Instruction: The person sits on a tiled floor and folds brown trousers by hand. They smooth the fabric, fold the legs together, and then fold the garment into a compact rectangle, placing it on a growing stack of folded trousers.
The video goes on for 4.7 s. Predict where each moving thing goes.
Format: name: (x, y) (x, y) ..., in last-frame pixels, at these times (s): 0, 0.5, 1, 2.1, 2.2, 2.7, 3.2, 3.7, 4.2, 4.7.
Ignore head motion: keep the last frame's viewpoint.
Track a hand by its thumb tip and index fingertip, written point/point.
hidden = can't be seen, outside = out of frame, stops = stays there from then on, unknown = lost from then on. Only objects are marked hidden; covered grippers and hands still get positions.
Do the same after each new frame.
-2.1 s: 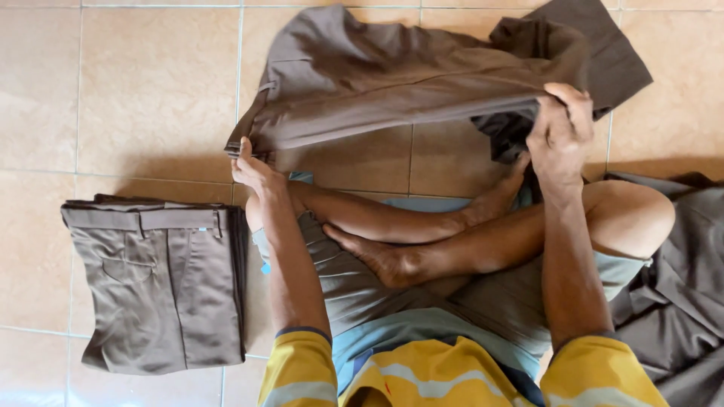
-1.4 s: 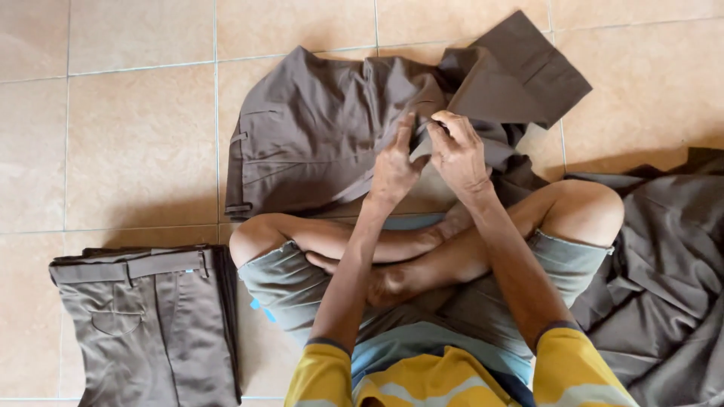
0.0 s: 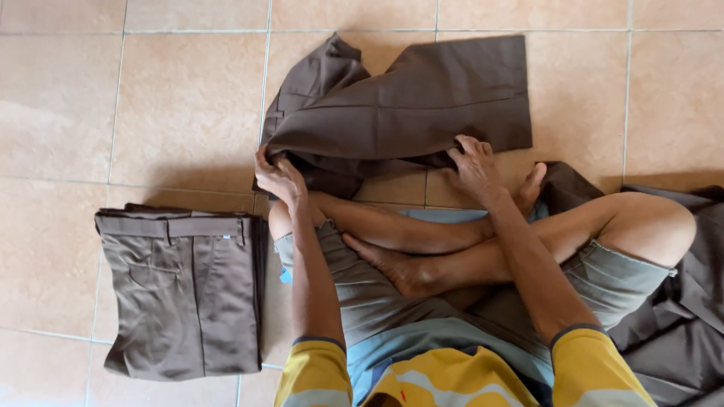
brown trousers: (390, 111) (401, 116) (398, 118) (450, 56) (464, 78) (419, 112) (372, 100) (370, 96) (371, 108) (379, 111)
left hand: (269, 159)/(267, 145) (299, 158)/(297, 135) (287, 160)/(282, 139) (278, 96)/(277, 58) (286, 135)/(287, 107) (418, 175)/(410, 142) (351, 164)/(342, 130) (371, 157)/(367, 133) (360, 158)/(359, 156) (376, 160)/(353, 136)
right hand: (447, 163)/(451, 152) (508, 139)/(503, 136) (446, 157)/(451, 146) (666, 78)/(654, 64) (633, 112)/(617, 110) (499, 173)/(506, 157) (523, 141)/(521, 142) (514, 125)/(510, 123) (515, 145)/(516, 146) (538, 120)/(561, 114)

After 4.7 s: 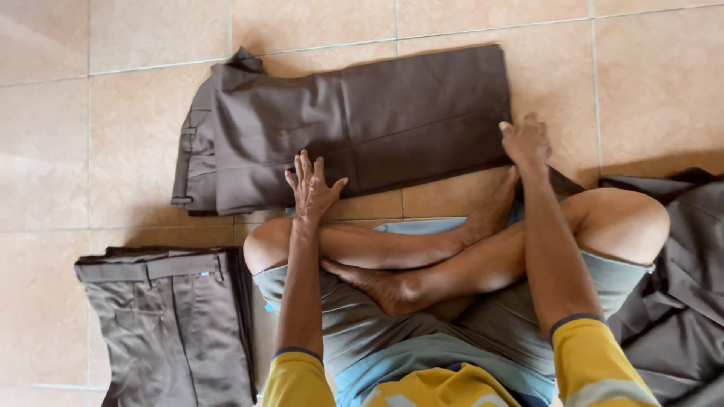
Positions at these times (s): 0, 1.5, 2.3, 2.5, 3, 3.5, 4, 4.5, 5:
brown trousers: (345, 130) (349, 134) (315, 129) (316, 132) (369, 129) (366, 129) (331, 128) (374, 125) (376, 130)
left hand: (346, 181)/(321, 158) (360, 191)/(334, 148) (359, 192)/(332, 149) (359, 193)/(333, 149) (369, 193)/(362, 157) (367, 188)/(350, 151) (365, 189)/(349, 151) (359, 173)/(335, 142) (353, 165)/(348, 158)
right hand: (507, 123)/(530, 114) (495, 139)/(514, 116) (480, 111)/(480, 113) (458, 128)/(481, 128) (516, 122)/(549, 109) (528, 125)/(529, 117) (485, 116)/(504, 109) (521, 112)/(547, 102) (451, 143)/(457, 133)

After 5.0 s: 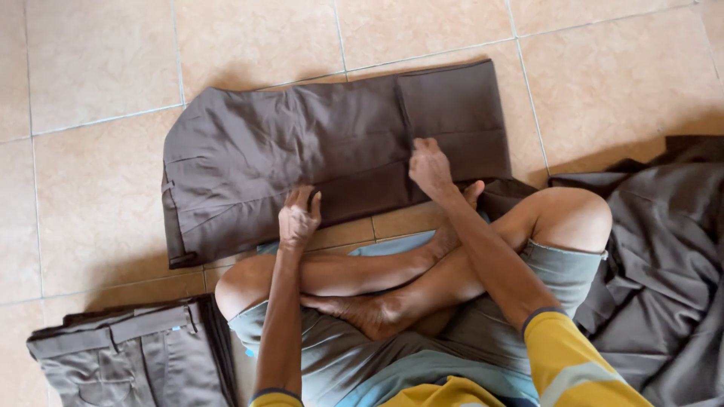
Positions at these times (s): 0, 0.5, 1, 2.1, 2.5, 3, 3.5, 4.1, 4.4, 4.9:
brown trousers: (337, 156) (319, 158) (312, 154) (324, 151) (325, 149) (322, 149) (318, 151) (322, 154) stops
left hand: (319, 192)/(313, 187) (336, 184)/(329, 187) (330, 187)/(321, 187) (348, 188)/(336, 178) (345, 177)/(337, 183) (352, 186)/(335, 183) (220, 179)/(197, 180) (279, 165)/(258, 175) (290, 167)/(274, 170) (277, 140)/(283, 138)
right hand: (410, 159)/(414, 149) (471, 128)/(479, 127) (444, 134)/(457, 130) (466, 137)/(483, 137) (463, 137)/(483, 134) (460, 141)/(490, 123) (349, 200)/(364, 166) stops

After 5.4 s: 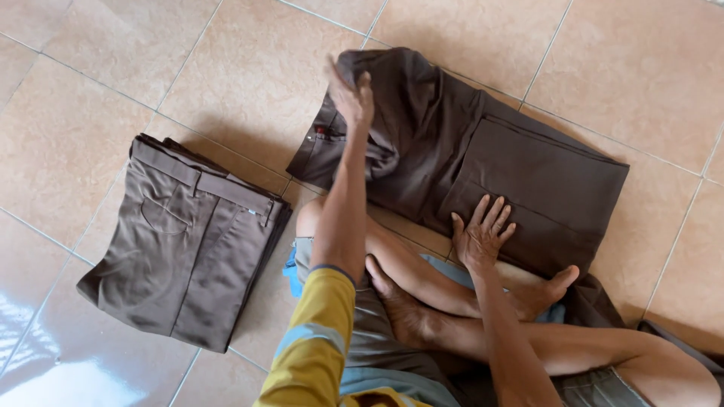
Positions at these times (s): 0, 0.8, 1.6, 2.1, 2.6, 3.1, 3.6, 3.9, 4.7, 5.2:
brown trousers: (458, 156) (455, 167) (457, 160) (455, 155) (459, 162) (459, 166) (478, 176) (477, 176) (409, 148) (469, 169)
left hand: (364, 82)/(331, 61) (310, 128)/(298, 121) (344, 107)/(342, 101) (326, 95)/(317, 81) (414, 168)/(413, 148) (463, 221)/(470, 195) (466, 230)/(476, 208) (466, 231)/(474, 215) (459, 235)/(455, 239) (495, 267)/(493, 261)
right hand: (454, 218)/(488, 199) (453, 219)/(487, 202) (454, 217)/(488, 200) (454, 218)/(487, 200) (455, 222)/(490, 203) (578, 235)/(616, 243) (618, 256)/(622, 260) (616, 251)/(615, 259) (477, 181)/(488, 170) (540, 224)/(555, 229)

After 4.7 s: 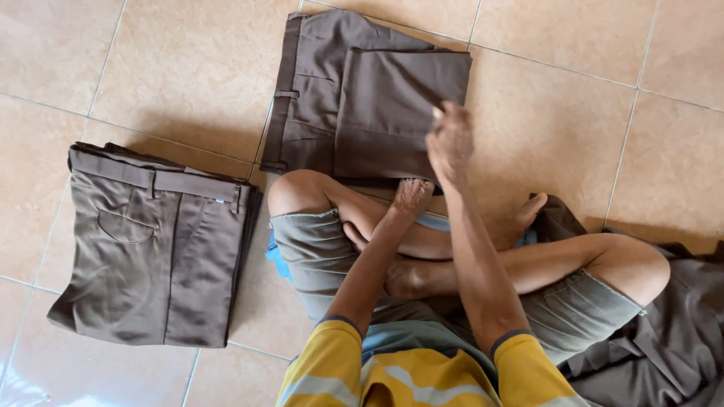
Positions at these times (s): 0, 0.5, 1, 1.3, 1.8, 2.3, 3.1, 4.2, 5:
brown trousers: (364, 104) (427, 117) (426, 121) (410, 124) (426, 124) (430, 126) (429, 129) (446, 127) (416, 117)
left hand: (428, 183)/(426, 189) (467, 206)/(464, 200) (419, 133)/(407, 127) (348, 130)/(336, 126) (358, 139)/(339, 136) (366, 143)/(345, 138) (364, 148)/(332, 142) (443, 214)/(426, 206) (389, 204)/(380, 203)
right hand: (436, 123)/(443, 110) (502, 158)/(516, 161) (512, 159)/(515, 169) (500, 156)/(499, 168) (472, 158)/(511, 149) (449, 156)/(477, 137) (470, 111)/(497, 91) (405, 144)/(413, 142) (484, 159)/(502, 151)

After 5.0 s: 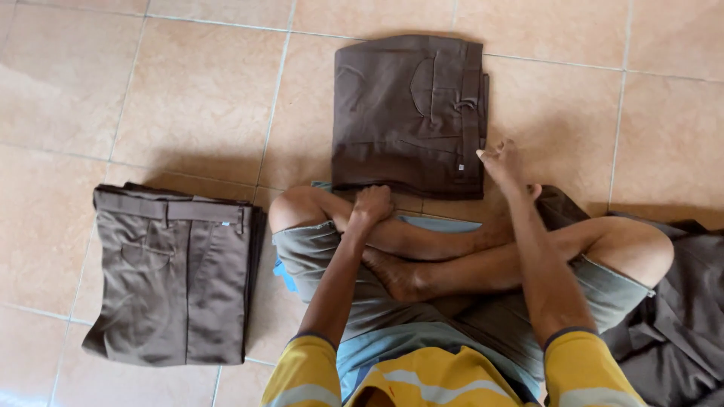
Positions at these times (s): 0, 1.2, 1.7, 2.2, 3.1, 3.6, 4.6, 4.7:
brown trousers: (409, 116) (429, 114) (439, 124) (431, 124) (438, 113) (410, 113) (412, 120) (412, 122)
left hand: (393, 202)/(384, 203) (363, 164)/(353, 165) (402, 178)/(384, 186) (378, 156)/(350, 147) (386, 177)/(360, 151) (381, 152)/(354, 131) (394, 168)/(356, 137) (392, 170)/(357, 138)
right hand: (479, 149)/(497, 139) (477, 160)/(490, 153) (421, 198)/(422, 183) (418, 213)/(403, 203) (413, 216)/(396, 196) (479, 152)/(489, 162) (454, 160)/(482, 147) (440, 168)/(459, 146)

